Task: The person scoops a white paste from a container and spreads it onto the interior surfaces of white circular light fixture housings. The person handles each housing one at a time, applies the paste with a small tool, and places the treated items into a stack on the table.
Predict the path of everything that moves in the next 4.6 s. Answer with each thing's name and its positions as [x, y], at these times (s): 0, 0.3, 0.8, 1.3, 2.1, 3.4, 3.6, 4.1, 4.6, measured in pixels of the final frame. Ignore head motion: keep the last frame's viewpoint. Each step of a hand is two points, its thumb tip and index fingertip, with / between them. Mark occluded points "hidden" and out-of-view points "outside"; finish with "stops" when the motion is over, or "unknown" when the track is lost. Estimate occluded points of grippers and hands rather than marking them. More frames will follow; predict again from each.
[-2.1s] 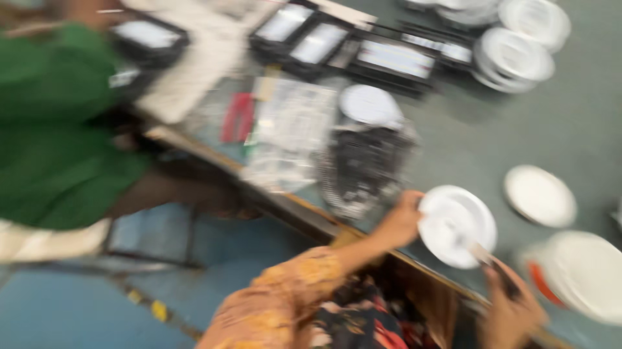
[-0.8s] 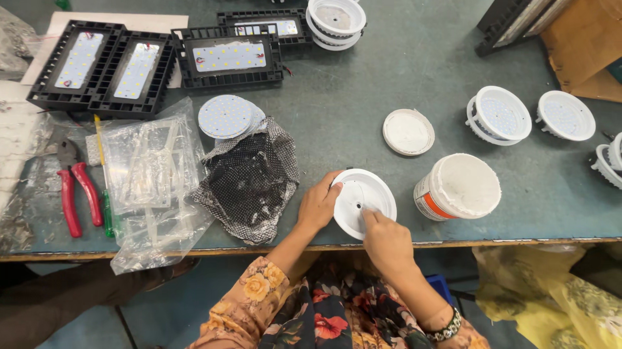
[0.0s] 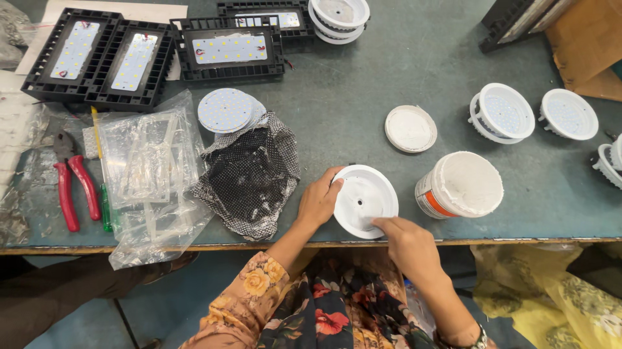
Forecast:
small metal scraper: [372, 222] [399, 210] [501, 203] [467, 192] [490, 181] [427, 243] [419, 241] [413, 242] [401, 240]
round LED board: [224, 110] [224, 110] [226, 105] [231, 89] [405, 213] [394, 231] [395, 230] [387, 228] [380, 222]
left hand: [339, 181]/[342, 170] [352, 187]/[346, 176] [244, 118]/[211, 84] [256, 98]/[219, 52] [374, 187]/[406, 185] [360, 202]/[399, 195] [364, 201]/[401, 193] [358, 197]/[396, 192] [351, 192]/[389, 187]
right hand: [392, 231]/[376, 220] [401, 216]/[401, 203] [503, 209]/[501, 197] [463, 193]/[456, 186] [496, 179]/[489, 168] [453, 259]/[445, 253] [447, 254]/[436, 248] [448, 251]/[434, 247] [434, 251]/[419, 248]

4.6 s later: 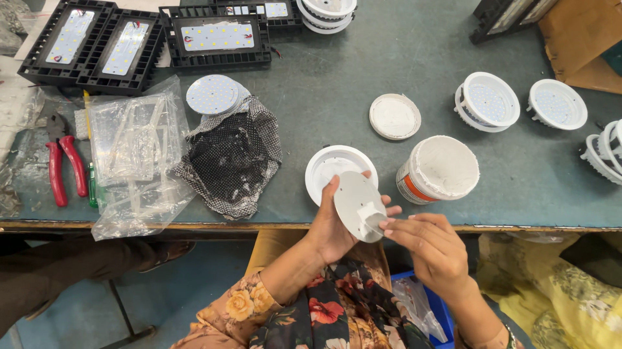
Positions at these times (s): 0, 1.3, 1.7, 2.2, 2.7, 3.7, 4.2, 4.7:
small metal scraper: [376, 222] [375, 215] [355, 204] [352, 226] [380, 220] [357, 221] [360, 219] [348, 232]
round LED board: [360, 207] [351, 214] [351, 205] [345, 206] [336, 207] [342, 219] [338, 217] [334, 211]
left hand: [330, 175]/[370, 173] [354, 243]/[348, 174] [362, 237]/[342, 171] [336, 221]/[340, 174] [313, 218]/[341, 171] [314, 225]/[360, 182] [304, 221]/[355, 180] [309, 222]/[344, 171]
right hand: [408, 234]/[393, 230] [374, 215]/[370, 201] [371, 213]/[368, 200] [370, 240]/[362, 228] [401, 237]/[394, 222] [381, 236]/[371, 227] [385, 231]/[377, 222] [373, 251]/[365, 238]

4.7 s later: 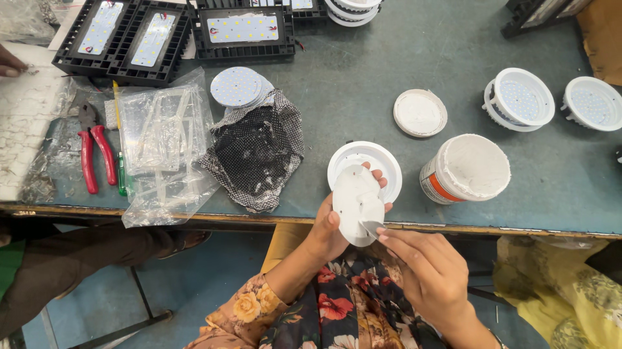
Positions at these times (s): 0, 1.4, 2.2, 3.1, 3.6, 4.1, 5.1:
small metal scraper: [372, 228] [437, 222] [504, 257] [547, 285] [557, 272] [568, 257] [541, 221]
white round light housing: [364, 174] [373, 179] [376, 129] [546, 92] stops
round LED board: [358, 206] [378, 178] [378, 129] [546, 92] stops
white round light housing: outside outside outside outside outside [364, 13] [362, 206]
white round light housing: [352, 9] [352, 9] [352, 9] [352, 9] [348, 11] [364, 24] [350, 126]
white round light housing: [351, 17] [351, 17] [351, 17] [351, 17] [348, 20] [366, 30] [377, 116]
left hand: [334, 216]/[368, 165] [381, 214]/[379, 150] [344, 130]/[343, 126] [492, 60]/[486, 58] [349, 27]/[355, 13] [362, 42]/[369, 36] [337, 226]/[347, 222]
right hand: [398, 248]/[391, 235] [457, 239]/[457, 229] [523, 266]/[516, 254] [570, 284]/[560, 272] unknown

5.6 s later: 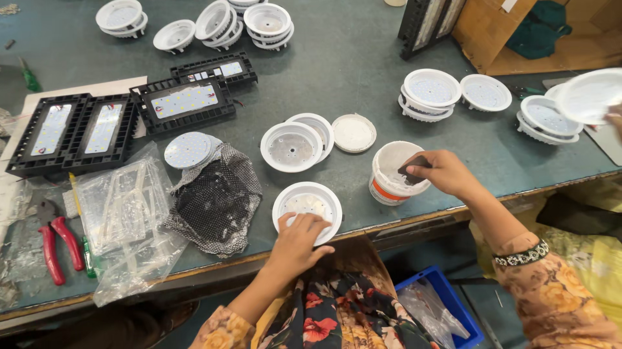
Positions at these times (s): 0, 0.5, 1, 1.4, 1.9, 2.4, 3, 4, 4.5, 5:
small metal scraper: [416, 168] [418, 162] [425, 142] [330, 196] [306, 210] [308, 197] [328, 210] [302, 200] [312, 226] [335, 203]
white round light housing: [307, 212] [313, 201] [315, 205] [315, 204] [316, 205] [314, 210] stops
left hand: [329, 249]/[328, 227] [345, 231]/[347, 210] [288, 200]/[273, 182] [291, 198]/[290, 189] [292, 201]/[290, 192] [294, 203]/[289, 191] [294, 205]/[287, 190] [295, 209]/[287, 195] [293, 206]/[288, 195] [288, 218]/[280, 208]
right hand: [409, 170]/[404, 169] [417, 158]/[412, 155] [426, 139]/[425, 131] [334, 191]/[328, 183] [322, 220]/[306, 215] [328, 198]/[310, 196] [342, 221]/[327, 212] [311, 208]/[303, 199] [327, 244]/[311, 233] [348, 211]/[338, 202]

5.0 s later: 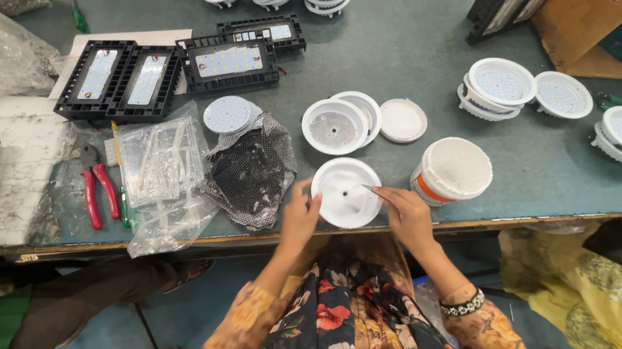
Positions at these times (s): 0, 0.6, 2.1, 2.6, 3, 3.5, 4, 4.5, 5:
small metal scraper: [373, 190] [355, 184] [365, 194] [397, 191] [395, 197] [372, 197] [348, 215] [365, 215] [346, 223]
round LED board: [226, 114] [226, 114] [226, 114] [226, 114] [237, 104] [320, 181] [337, 196] [320, 183] [330, 190]
white round light housing: [346, 193] [352, 198] [335, 184] [352, 187] stops
left hand: [321, 197]/[313, 185] [334, 176]/[331, 171] [318, 175]/[314, 169] [278, 117]/[261, 96] [255, 113]/[225, 88] [296, 180]/[323, 140] [311, 185]/[340, 157] [293, 176]/[318, 149] [311, 189]/[332, 154]
right hand: [386, 201]/[377, 189] [368, 192]/[356, 186] [363, 195]/[360, 185] [403, 194]/[400, 187] [399, 194]/[393, 190] [384, 213]/[379, 200] [370, 231]/[359, 223] [384, 230]/[376, 219] [374, 237]/[361, 226]

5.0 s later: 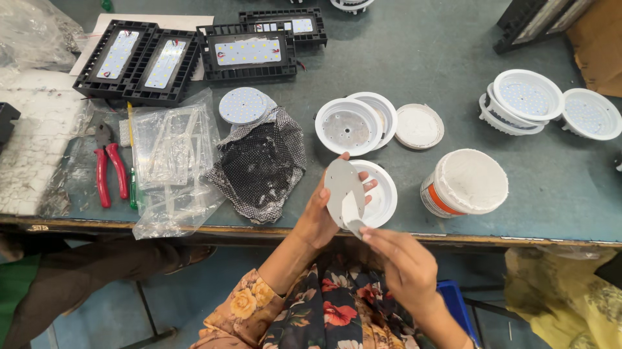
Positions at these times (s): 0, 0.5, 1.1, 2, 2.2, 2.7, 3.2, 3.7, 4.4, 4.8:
small metal scraper: [357, 228] [374, 186] [416, 219] [490, 180] [489, 182] [383, 215] [409, 192] [405, 207] [397, 208] [372, 220]
round LED board: [344, 194] [365, 215] [360, 195] [440, 202] [435, 203] [405, 201] [402, 213] [391, 205] [380, 204] [370, 197]
left hand: [323, 191]/[346, 155] [350, 214]/[372, 172] [337, 192]/[362, 159] [405, 182]/[429, 180] [394, 180]/[426, 182] [361, 182]/[404, 166] [373, 213]/[400, 169] [368, 216]/[390, 165] [366, 216]/[385, 162] [352, 202]/[370, 156]
right hand: [384, 244]/[372, 233] [396, 202]/[390, 189] [440, 228]/[438, 223] [484, 181]/[476, 174] [480, 182]/[475, 171] [409, 247]/[392, 230] [429, 211]/[425, 196] [420, 224]/[417, 208] [414, 222]/[411, 209] [396, 242]/[384, 227]

